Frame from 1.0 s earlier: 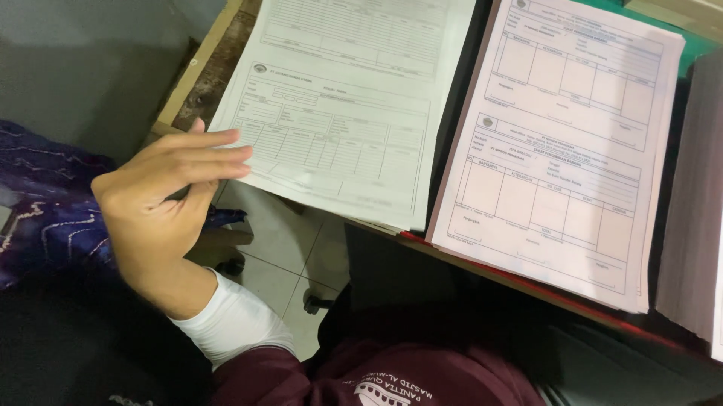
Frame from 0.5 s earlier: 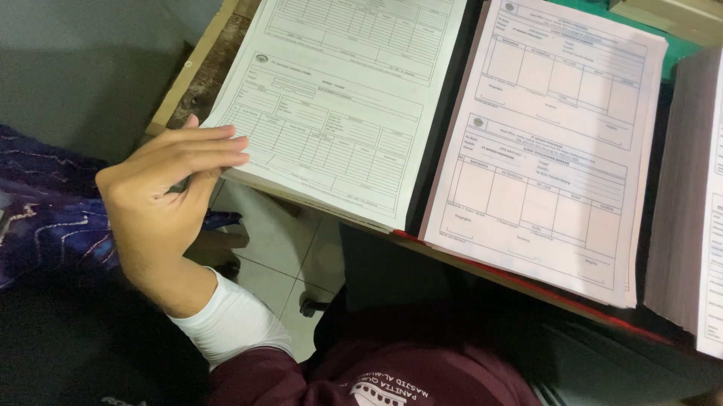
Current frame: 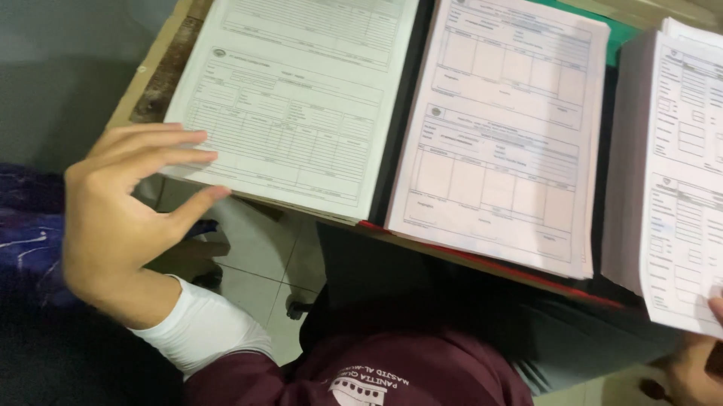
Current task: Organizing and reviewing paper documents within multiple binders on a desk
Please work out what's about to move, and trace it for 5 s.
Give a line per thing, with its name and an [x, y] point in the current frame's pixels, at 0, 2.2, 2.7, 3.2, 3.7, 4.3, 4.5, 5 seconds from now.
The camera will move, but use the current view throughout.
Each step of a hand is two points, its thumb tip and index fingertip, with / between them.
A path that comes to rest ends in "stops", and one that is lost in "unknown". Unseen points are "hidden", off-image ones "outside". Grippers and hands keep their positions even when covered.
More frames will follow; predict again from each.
white form with round logos and tables: [303, 62] [280, 43] stops
pink docket form: [691, 180] [485, 105] [489, 110] [455, 121] [444, 121] [449, 113] [443, 114] [287, 124]
white lined TOP form: hidden outside outside outside outside outside outside [702, 140]
right hand: [697, 309]/[717, 305] [468, 246]/[512, 210] [469, 251]/[513, 210] [658, 316]/[690, 292] [651, 278]/[692, 240] [636, 259]/[682, 225] [658, 254]/[685, 224] [705, 281]/[700, 223]

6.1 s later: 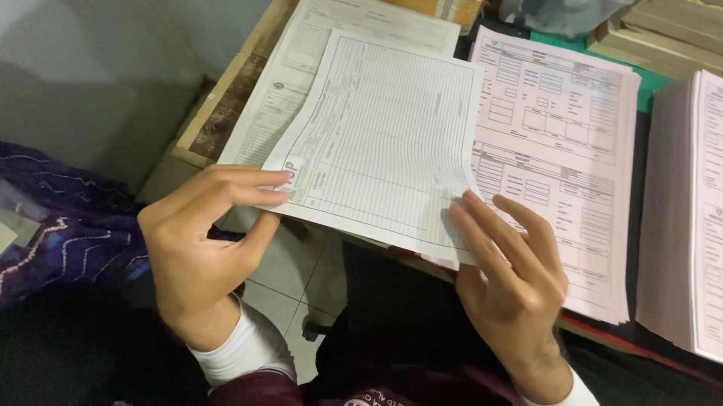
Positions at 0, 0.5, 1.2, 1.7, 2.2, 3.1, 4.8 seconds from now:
white lined TOP form: [378, 141] [196, 92] [188, 113] [168, 106] stops
pink docket form: [709, 214] [709, 214] [709, 214] [709, 214] [650, 227] [521, 160] [361, 153]
left hand: [271, 185]/[283, 201] [64, 146]/[61, 144] [63, 149]/[52, 131] [254, 326]/[266, 292] [324, 291]/[351, 278] [258, 276]/[258, 205] [319, 111]/[301, 82]
right hand: [498, 238]/[454, 210] [234, 194]/[201, 153] [244, 219]/[237, 196] [513, 322]/[535, 297] [565, 313]/[583, 281] [474, 278]/[441, 241] [332, 278]/[362, 240]

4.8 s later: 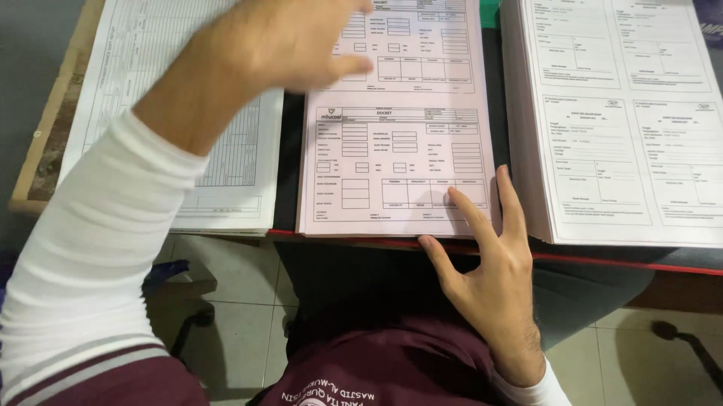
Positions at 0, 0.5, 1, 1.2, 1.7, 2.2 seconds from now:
white four-panel form: [621, 99] [621, 99] [621, 99] [621, 99] [647, 126] [640, 146]
left hand: [371, 71]/[337, 43] [367, 4]/outside [549, 104]/[568, 55] [624, 243]/[663, 164] [604, 239]/[640, 203] [631, 246]/[648, 227]
right hand: [426, 236]/[452, 192] [426, 242]/[461, 191] [482, 262]/[496, 243] [587, 291]/[583, 284] outside outside

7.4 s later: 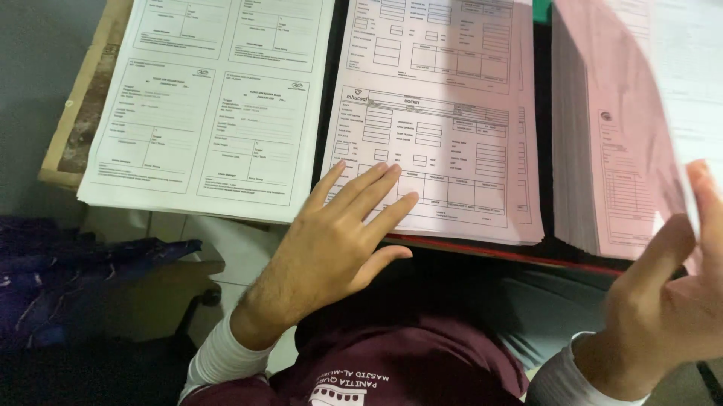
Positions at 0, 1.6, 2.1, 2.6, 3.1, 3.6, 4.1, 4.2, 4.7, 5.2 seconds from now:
pink densely printed form: [627, 101] [436, 83] [437, 82] [441, 79] [418, 81] [409, 96] stops
white form with round logos and tables: [695, 79] [675, 98] [675, 98] [675, 98] [675, 98] [675, 98] [684, 104] [693, 108] [655, 129] [588, 84]
left hand: [409, 253]/[414, 197] [393, 77]/[356, 28] unknown
right hand: [700, 222]/[700, 172] [469, 206]/[485, 171] [473, 213]/[490, 178] [490, 211]/[509, 167] [469, 217]/[488, 178] [463, 217]/[484, 186] [462, 217]/[485, 178] [462, 219]/[486, 180] [464, 219]/[486, 176] [455, 220]/[473, 177]

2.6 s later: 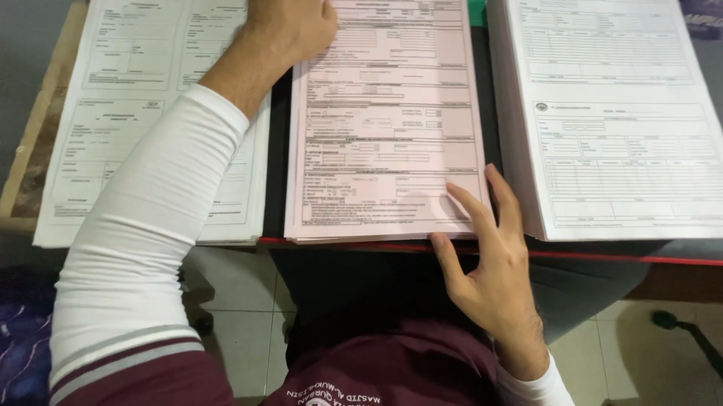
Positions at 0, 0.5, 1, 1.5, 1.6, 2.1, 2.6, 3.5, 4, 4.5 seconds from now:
pink densely printed form: [384, 107] [363, 110] [358, 125] stops
white form with round logos and tables: [616, 107] [616, 107] [616, 107] [617, 114] [625, 117] [592, 140] [502, 110] [123, 180] [132, 144] [137, 115]
pink table sheet with torn edge: hidden hidden hidden hidden hidden outside [610, 161] hidden hidden hidden
right hand: [437, 234]/[451, 189] [419, 242]/[432, 202] [415, 241]/[433, 208] [414, 241]/[431, 201] [414, 243]/[432, 203] [416, 243]/[432, 200] [408, 244]/[421, 201] [398, 244]/[407, 210] stops

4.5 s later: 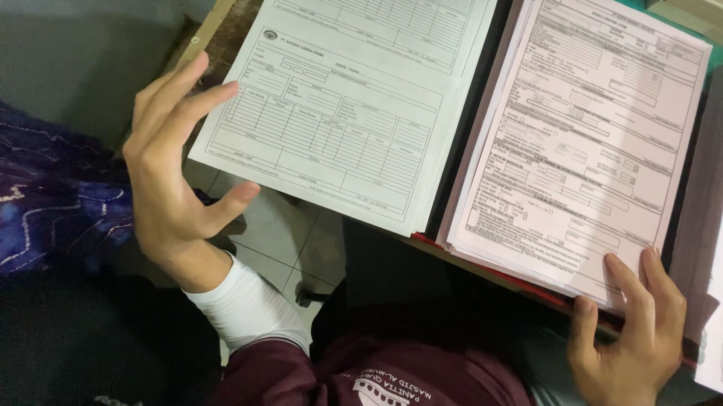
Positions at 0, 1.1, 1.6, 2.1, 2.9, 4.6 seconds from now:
pink table sheet with torn edge: hidden outside outside outside outside [597, 110]
right hand: [589, 294]/[616, 262] outside outside [661, 238]/[650, 234] [604, 267]/[655, 243] [575, 233]/[630, 210]

